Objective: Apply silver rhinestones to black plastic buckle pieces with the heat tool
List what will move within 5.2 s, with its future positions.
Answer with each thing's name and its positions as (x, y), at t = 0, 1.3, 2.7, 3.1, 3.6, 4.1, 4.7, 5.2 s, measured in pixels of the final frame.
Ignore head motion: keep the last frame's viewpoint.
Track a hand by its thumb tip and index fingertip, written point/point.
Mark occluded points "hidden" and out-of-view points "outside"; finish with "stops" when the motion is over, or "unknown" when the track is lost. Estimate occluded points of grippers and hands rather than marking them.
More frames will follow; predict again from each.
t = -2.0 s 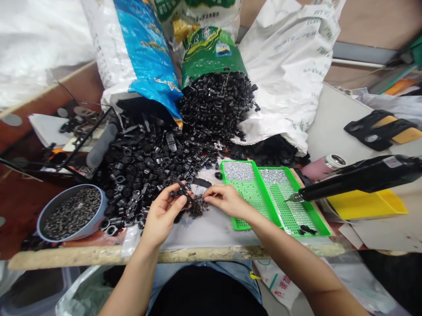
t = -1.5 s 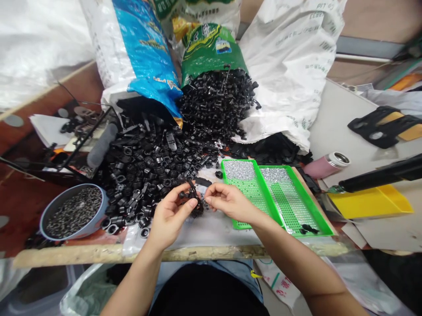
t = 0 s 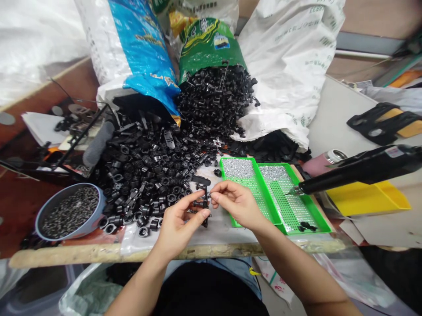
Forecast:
black plastic buckle piece with knobs: (204, 204) (202, 208) (204, 207) (200, 204) (207, 193) (220, 194) (223, 187) (222, 190)
black plastic buckle housing: hidden hidden hidden hidden hidden hidden (203, 187) (207, 209)
left hand: (208, 210)/(205, 193) (203, 207)/(203, 194) (204, 211)/(204, 198) (201, 207)/(197, 194) (212, 190)/(209, 192) (169, 141)/(160, 131) (206, 188)/(201, 175) (207, 197)/(208, 191)
right hand: (211, 196)/(211, 195) (211, 202)/(202, 203) (206, 204)/(210, 201) (208, 204)/(206, 202) (212, 199)/(213, 195) (220, 194)/(218, 194) (222, 187)/(217, 189) (214, 190)/(218, 181)

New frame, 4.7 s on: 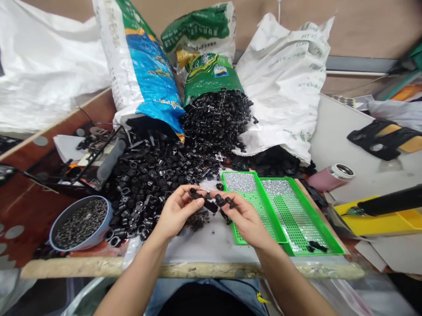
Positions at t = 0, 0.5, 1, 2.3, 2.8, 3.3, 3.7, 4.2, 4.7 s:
black plastic buckle piece with knobs: (223, 201) (222, 204) (220, 210) (213, 216) (214, 219) (211, 213) (211, 214) (212, 201) (212, 204)
black plastic buckle housing: (204, 201) (208, 223) (208, 222) (211, 212) (212, 215) (209, 211) (208, 211) hidden hidden
black plastic cover plate: hidden hidden hidden hidden hidden hidden hidden (221, 199) (211, 197)
left hand: (206, 203)/(202, 190) (207, 211)/(210, 205) (210, 211)/(212, 202) (216, 214)/(214, 198) (219, 212)/(212, 204) (216, 207)/(207, 200) (214, 207)/(204, 199) (215, 200)/(205, 189) (212, 199)/(208, 192)
right hand: (222, 202)/(218, 203) (215, 204)/(218, 196) (215, 209)/(215, 201) (213, 212)/(220, 207) (236, 159)/(242, 158) (248, 158)/(250, 158) (243, 162)/(247, 156) (225, 193)/(227, 196) (215, 204)/(220, 200)

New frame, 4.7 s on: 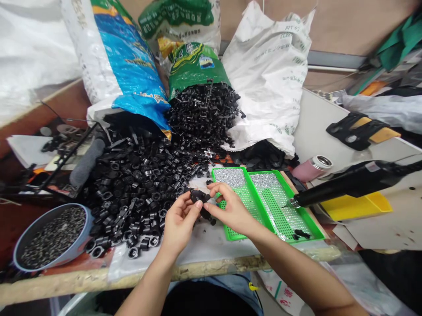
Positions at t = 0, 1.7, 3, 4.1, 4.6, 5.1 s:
black plastic buckle piece with knobs: (202, 205) (215, 240) (216, 219) (216, 216) stops
black plastic cover plate: (201, 197) (215, 238) (217, 220) (216, 215) stops
black corded electric tool: (346, 184) (346, 184) (283, 192) (273, 181) (272, 182) (272, 201)
left hand: (201, 201)/(197, 192) (221, 248)/(217, 226) (223, 226)/(221, 209) (222, 218)/(217, 206) stops
right hand: (205, 205)/(210, 200) (333, 181)/(388, 173) (244, 189)/(251, 185) (245, 179)/(252, 178) (244, 180)/(251, 180) (232, 202)/(239, 195)

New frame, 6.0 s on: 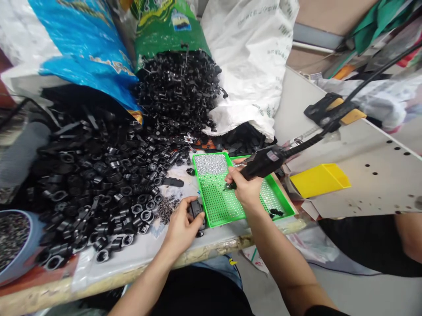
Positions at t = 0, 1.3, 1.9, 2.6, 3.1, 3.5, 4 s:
black plastic buckle piece with knobs: (196, 213) (196, 214) (196, 214) (169, 216) (129, 209) (140, 206) (149, 212)
black plastic cover plate: (196, 210) (196, 210) (196, 211) (167, 210) (129, 207) hidden hidden
black plastic ring nut: (191, 171) (191, 171) (191, 171) (191, 171) (187, 176) (152, 201) (160, 204)
black corded electric tool: (259, 165) (264, 171) (229, 180) (326, 212) stops
left hand: (201, 213)/(197, 199) (202, 215)/(198, 201) (202, 217)/(200, 203) (173, 218)/(163, 194) (143, 222)/(118, 188) (154, 217)/(132, 185) (157, 221)/(144, 189)
right hand: (230, 167)/(238, 163) (233, 168)/(241, 166) (196, 185)/(205, 185) (270, 169)/(328, 159) (187, 176)/(185, 177) (155, 205)/(150, 195) (161, 214)/(159, 199)

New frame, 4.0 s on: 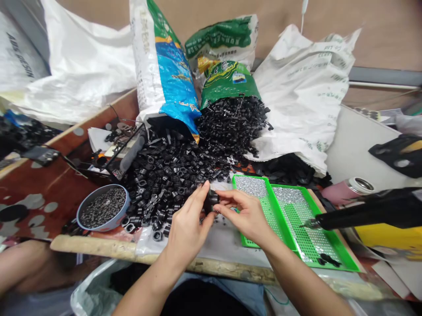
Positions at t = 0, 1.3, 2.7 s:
black plastic buckle piece with knobs: (207, 201) (264, 245) (273, 240)
black plastic ring nut: (214, 198) (265, 244) (276, 240)
black corded electric tool: (373, 212) (380, 169) (410, 235)
left hand: (210, 211)/(210, 182) (274, 254)/(268, 239) (288, 248)/(278, 238)
right hand: (214, 206)/(214, 195) (331, 189)/(363, 174) (348, 211)/(356, 211)

